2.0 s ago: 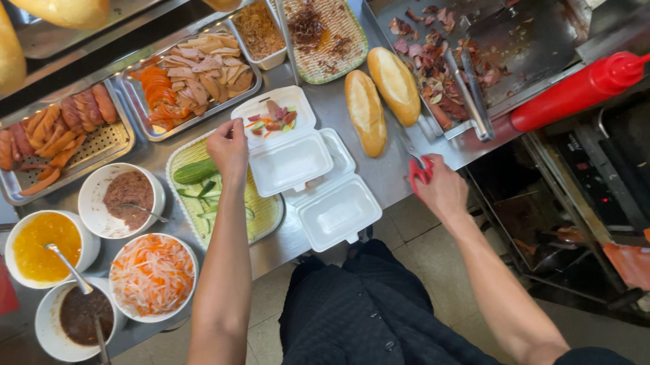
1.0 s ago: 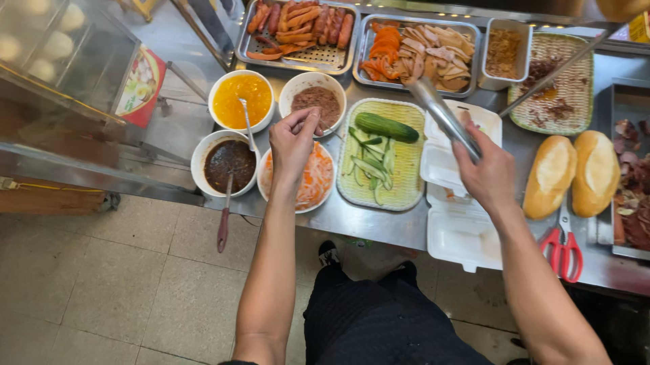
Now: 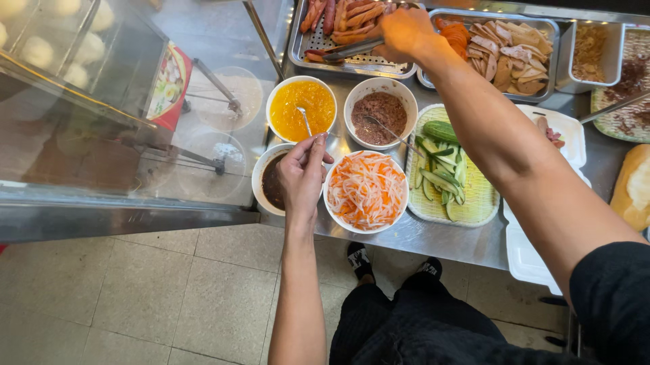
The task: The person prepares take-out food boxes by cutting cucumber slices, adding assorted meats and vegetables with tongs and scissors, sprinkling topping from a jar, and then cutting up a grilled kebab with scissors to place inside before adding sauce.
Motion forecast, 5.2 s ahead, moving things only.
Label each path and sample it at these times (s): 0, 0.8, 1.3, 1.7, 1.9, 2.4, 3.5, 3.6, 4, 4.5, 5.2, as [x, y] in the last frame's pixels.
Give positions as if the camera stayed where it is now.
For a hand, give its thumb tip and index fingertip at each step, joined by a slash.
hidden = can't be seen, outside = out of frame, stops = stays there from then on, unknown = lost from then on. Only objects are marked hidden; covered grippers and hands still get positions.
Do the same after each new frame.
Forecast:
red-handled scissors: [647, 257] [647, 257] [647, 257] [647, 257] [647, 257] [647, 257] outside outside outside outside outside
metal tongs: [355, 48] outside outside outside stops
white foam clamshell box: [564, 157] [564, 157] [564, 157] [564, 157] [521, 160] [515, 107] [501, 94] stops
reddish sausage slice: [319, 54] [556, 196] [552, 199] [489, 174] [473, 174] [465, 163] [566, 185] [560, 180] [570, 195] [555, 194] hidden
left hand: [322, 142]/[326, 134] [552, 188]/[545, 176] [537, 195]/[528, 186] [472, 179]/[466, 172] [454, 177]/[449, 170] [444, 167]/[441, 161] [549, 182]/[544, 178] [542, 176]/[537, 174] [553, 188]/[549, 188] [549, 189]/[544, 188] [526, 215]/[510, 216]
right hand: [376, 52]/[367, 37] outside outside [627, 186]/[626, 180] [554, 149]/[575, 140] [551, 101]/[554, 90] outside outside [612, 249]/[571, 253] [601, 250]/[561, 257] [622, 265]/[637, 258]

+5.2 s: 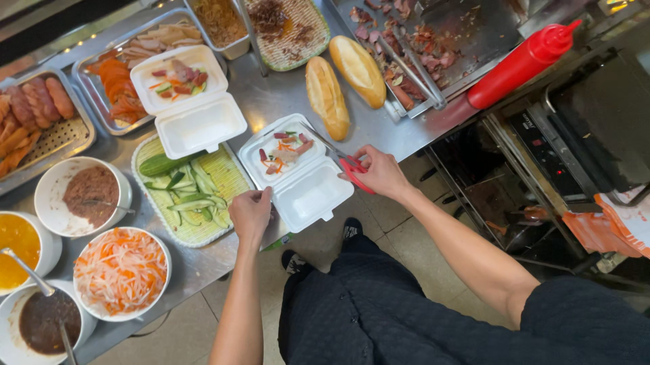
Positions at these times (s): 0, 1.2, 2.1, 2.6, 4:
red-handled scissors: [345, 162] [372, 154] stops
metal tongs: [414, 71] [403, 32] [418, 14] [401, 84] [427, 74]
white foam clamshell box: [296, 172] [306, 149] [334, 125] [304, 151] [308, 168]
left hand: [267, 188]/[263, 195] [271, 161]/[273, 158] [301, 136]/[301, 132] [275, 167]/[277, 167] [189, 138]/[179, 140]
right hand: [343, 178]/[359, 160] [408, 45]/[409, 29] [420, 27]/[422, 20] [419, 101]/[419, 80] [441, 85]/[446, 71]

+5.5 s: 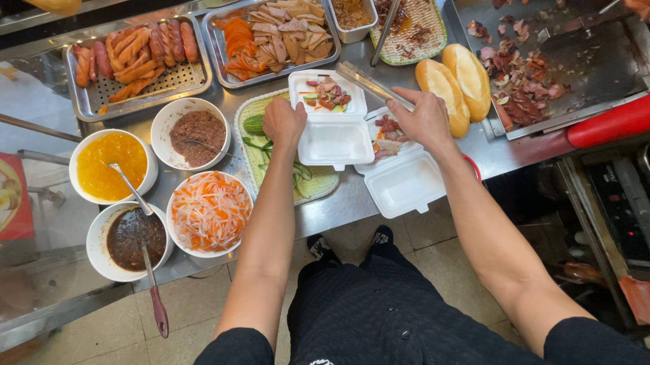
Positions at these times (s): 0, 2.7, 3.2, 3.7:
metal tongs: [378, 89] hidden hidden [343, 159]
white foam clamshell box: [331, 118] [314, 172] stops
left hand: [301, 105]/[292, 114] outside outside [64, 31]/[30, 37]

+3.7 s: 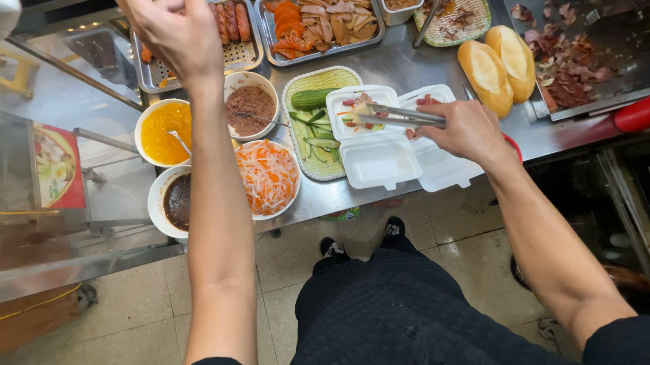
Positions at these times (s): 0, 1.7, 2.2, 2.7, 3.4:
metal tongs: [404, 117] hidden hidden hidden [479, 118]
left hand: outside outside outside outside [161, 53]/[139, 35]

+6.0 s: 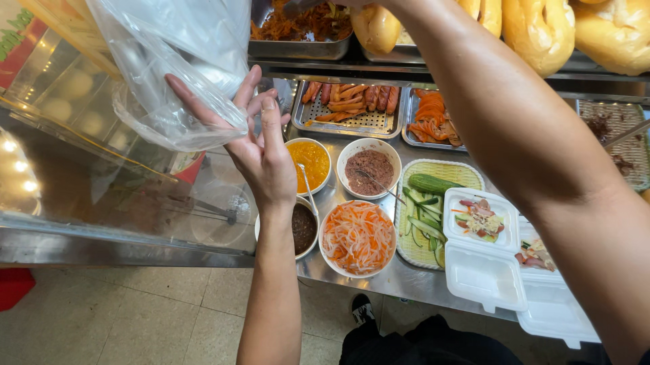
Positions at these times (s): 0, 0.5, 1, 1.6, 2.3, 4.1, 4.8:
metal tongs: hidden hidden hidden [570, 271] [599, 273] hidden [623, 311]
bunch of clear plastic bags: [183, 71] [187, 70] [225, 87] hidden hidden [242, 80] hidden
left hand: [267, 100]/[177, 87] [278, 98]/[189, 87] [346, 134]/[277, 120] [484, 244]/[482, 232] [470, 212]/[469, 201] [327, 111]/[297, 68] [516, 242]/[521, 236]

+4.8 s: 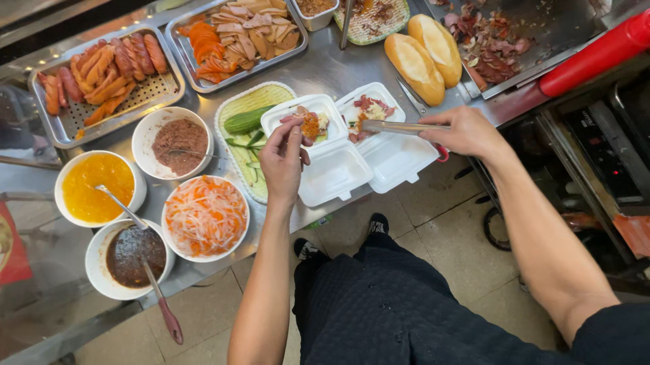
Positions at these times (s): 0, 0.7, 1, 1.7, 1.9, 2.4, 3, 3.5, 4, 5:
metal tongs: [406, 128] [431, 96] [369, 48] outside outside [323, 46] [315, 6] [330, 6] [409, 111] [401, 100]
white foam clamshell box: [317, 149] [317, 149] [317, 150] [319, 149] [314, 144] [304, 100] [293, 111] [302, 111] [285, 93] [310, 94]
left hand: [293, 128]/[299, 120] [346, 138]/[346, 130] [298, 135]/[287, 127] [278, 142]/[269, 134] [275, 138]/[266, 130] [265, 102]/[257, 95] [252, 117]/[245, 110] [262, 116]/[256, 111] [247, 100]/[243, 92] [267, 87]/[256, 81]
right hand: [425, 135]/[426, 119] [448, 107]/[445, 88] [385, 67]/[389, 48] [313, 8]/[323, 7] [320, 8]/outside [343, 62]/[345, 43] [327, 27]/[335, 12] [342, 22]/[346, 6] [427, 124]/[425, 107] [416, 111]/[421, 92]

